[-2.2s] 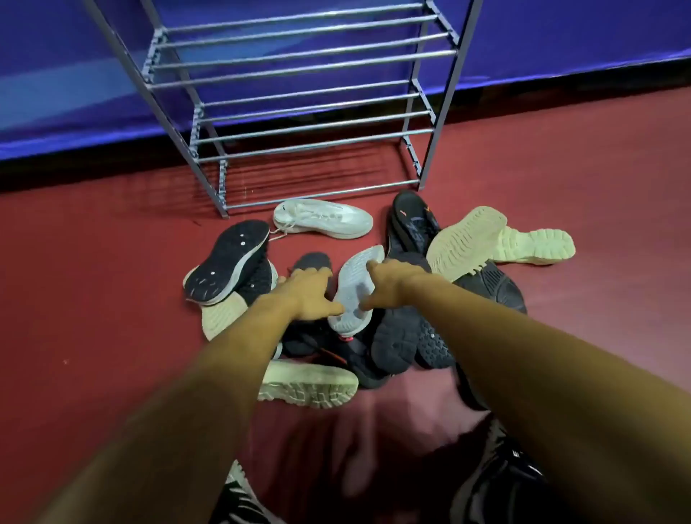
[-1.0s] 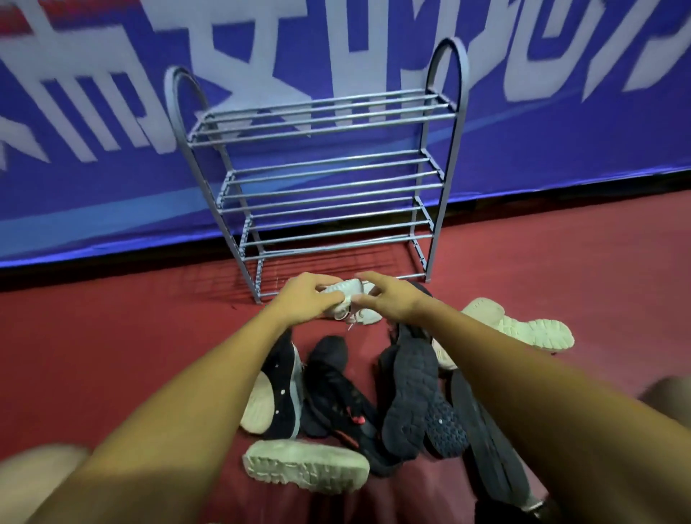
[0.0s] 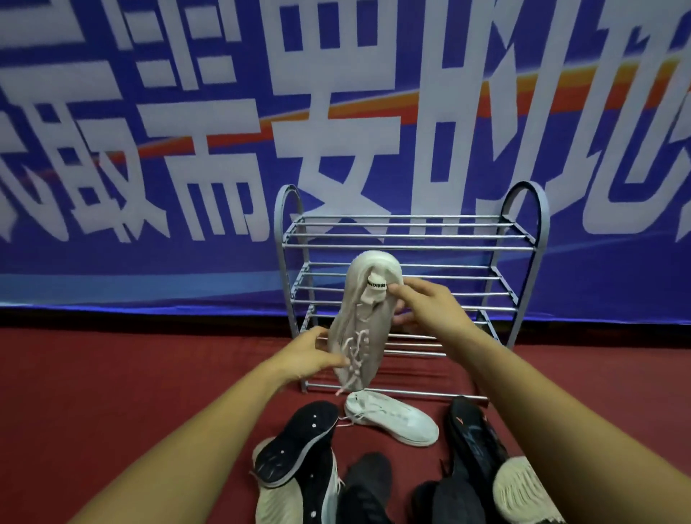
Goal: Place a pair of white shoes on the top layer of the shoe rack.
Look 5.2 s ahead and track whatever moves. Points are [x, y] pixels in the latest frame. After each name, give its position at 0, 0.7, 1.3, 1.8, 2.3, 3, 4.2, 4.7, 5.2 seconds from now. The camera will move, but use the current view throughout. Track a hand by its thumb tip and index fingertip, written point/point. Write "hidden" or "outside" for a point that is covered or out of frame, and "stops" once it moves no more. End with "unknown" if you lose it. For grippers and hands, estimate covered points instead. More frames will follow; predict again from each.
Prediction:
white lace-up sneaker: [364, 319] [328, 257] [312, 236] [309, 227] stops
white lace-up sneaker: [392, 417] [392, 417] [392, 417] [392, 417] [392, 417] [392, 417] [380, 428] [378, 390] [375, 331]
left hand: [348, 365]/[341, 341] [317, 283]/[318, 278] [311, 253]/[307, 255] [307, 243]/[307, 248] [334, 311]/[325, 323] [342, 400]/[342, 391] [360, 422]/[364, 392] [354, 399]/[361, 377] [340, 338]/[348, 318]
right hand: [391, 286]/[384, 290] [344, 280]/[345, 285] [323, 250]/[325, 250] [316, 242]/[323, 240] [355, 303]/[357, 306] [382, 412]/[392, 403] [395, 414]/[386, 415] [396, 375]/[384, 382] [405, 319]/[402, 323]

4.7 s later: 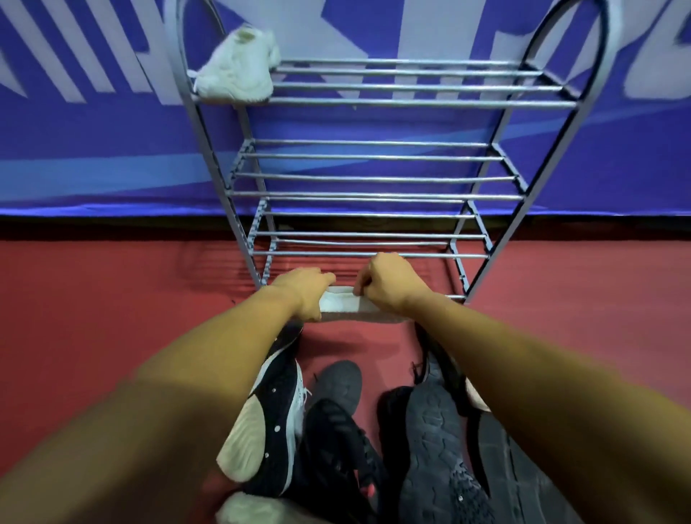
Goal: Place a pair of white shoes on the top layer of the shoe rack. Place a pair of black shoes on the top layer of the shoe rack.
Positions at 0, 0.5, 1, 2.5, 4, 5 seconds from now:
white lace-up sneaker: [348, 303] [342, 234] [362, 172] [307, 74] [301, 73] [301, 73]
left hand: [316, 317]/[326, 290] [291, 245]/[302, 216] [330, 223]/[316, 188] [298, 103]/[290, 104] [303, 329]/[302, 299] [314, 440]/[317, 402]
right hand: [370, 287]/[355, 296] [388, 215]/[382, 221] [348, 175]/[387, 167] [314, 119]/[325, 115] [342, 319]/[368, 301] [335, 440]/[344, 406]

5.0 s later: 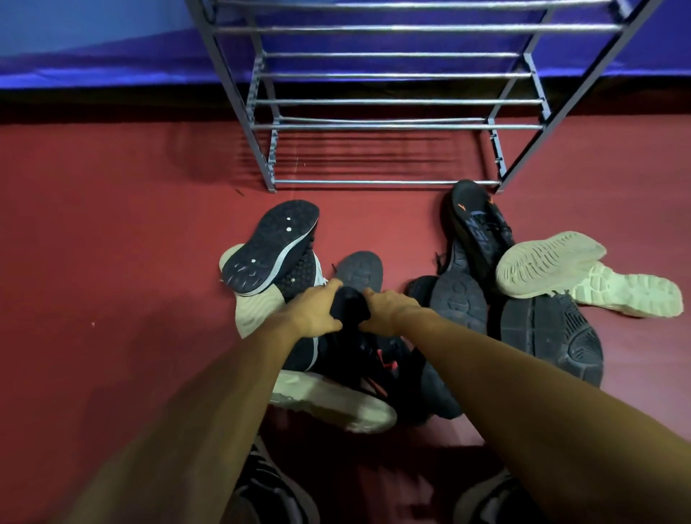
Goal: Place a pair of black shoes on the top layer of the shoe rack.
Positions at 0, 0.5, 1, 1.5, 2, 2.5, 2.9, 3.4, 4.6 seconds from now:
black sneaker with red tabs: [365, 351] [378, 350] [405, 262] [441, 50] outside outside outside outside hidden
left hand: [338, 324]/[339, 291] [353, 292]/[350, 284] [373, 183]/[366, 186] [336, 7]/outside outside outside outside outside [373, 253]/[355, 252]
right hand: [360, 325]/[366, 294] [376, 303]/[365, 280] [389, 201]/[381, 179] [457, 35]/outside outside outside outside outside [398, 280]/[411, 255]

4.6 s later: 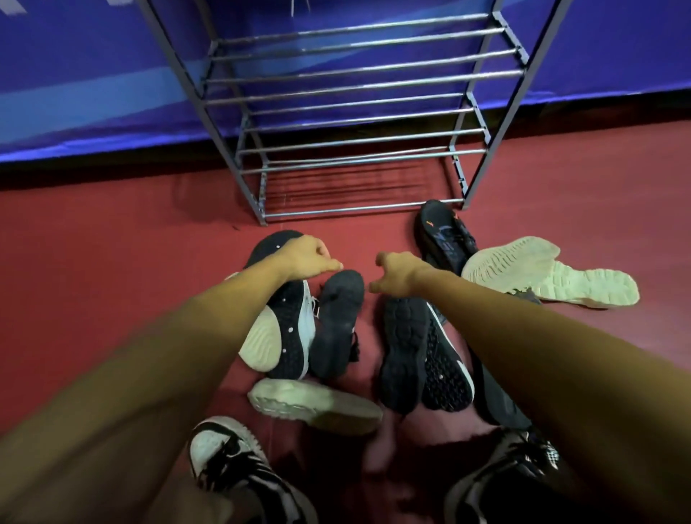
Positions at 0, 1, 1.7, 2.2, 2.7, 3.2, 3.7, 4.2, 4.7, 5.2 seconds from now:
black sneaker with white pattern: [337, 324] [342, 310] [354, 294] [355, 300] [344, 311] [335, 330] [347, 343] [354, 320] stops
black sneaker with red tabs: [540, 338] [540, 338] [540, 338] [540, 338] [540, 338] [540, 338] [540, 338] [540, 338] [540, 338] [526, 346]
left hand: [343, 265]/[329, 266] [335, 320]/[323, 295] [351, 301]/[349, 286] [347, 311]/[356, 307] [345, 316]/[335, 314] [342, 323]/[334, 323] [381, 317]/[380, 311] [412, 326]/[402, 316] [462, 308]/[452, 300] [525, 326]/[518, 309]
right hand: [367, 287]/[380, 267] [357, 327]/[360, 310] [378, 313]/[383, 300] [358, 315]/[362, 297] [371, 329]/[364, 315] [413, 310]/[411, 316] [416, 326]/[415, 326] [439, 332]/[440, 326] [480, 310]/[487, 317] [538, 313]/[547, 309]

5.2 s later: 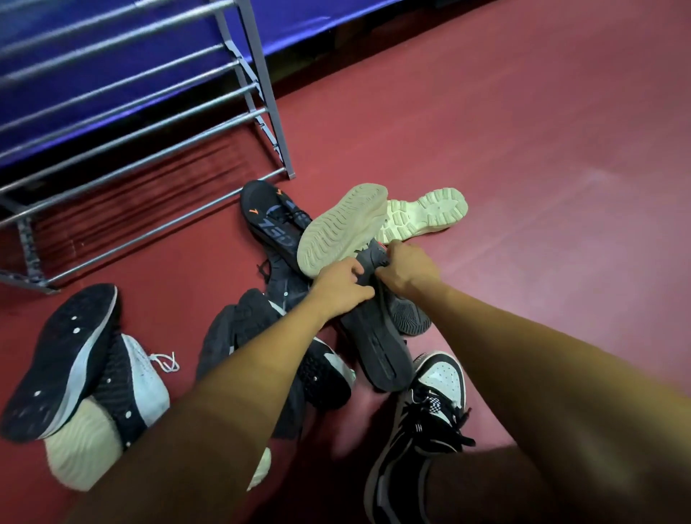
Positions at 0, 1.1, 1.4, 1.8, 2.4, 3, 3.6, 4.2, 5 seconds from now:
black sneaker with red tabs: [396, 294] [386, 278] [354, 271] [224, 266] outside outside hidden hidden outside
left hand: [371, 290]/[362, 273] [358, 286]/[350, 259] [330, 288]/[318, 253] [221, 277]/[202, 234] outside outside unknown
right hand: [380, 269]/[390, 259] [369, 258]/[390, 251] [332, 257]/[357, 242] [182, 240]/[227, 220] outside outside outside unknown

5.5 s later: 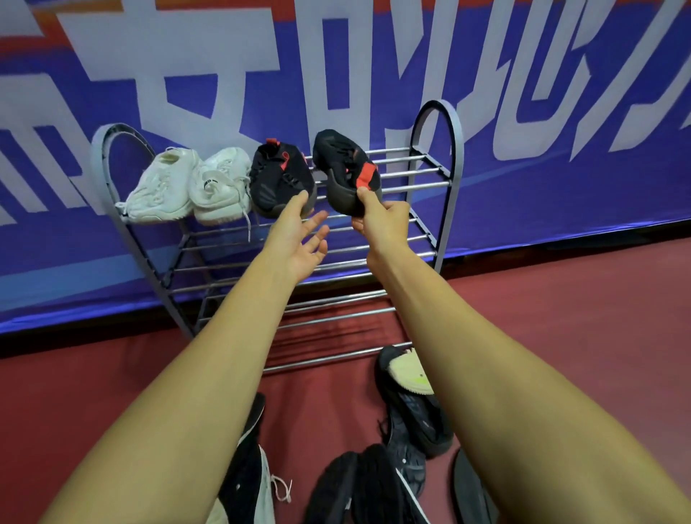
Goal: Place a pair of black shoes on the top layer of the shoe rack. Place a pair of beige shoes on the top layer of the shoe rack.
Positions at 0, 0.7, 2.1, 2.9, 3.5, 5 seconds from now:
beige sneaker: [410, 372] [410, 372] [410, 372] [427, 362] [404, 348] [421, 251]
left hand: [313, 194]/[323, 208] [330, 237]/[334, 249] [363, 403]/[359, 383] [390, 387]/[389, 365] [385, 347]/[376, 314] [396, 272]/[399, 269]
right hand: [355, 187]/[363, 209] [371, 241]/[377, 249] [398, 393]/[407, 380] [411, 380]/[414, 371] [413, 325]/[414, 332] [454, 246]/[469, 243]

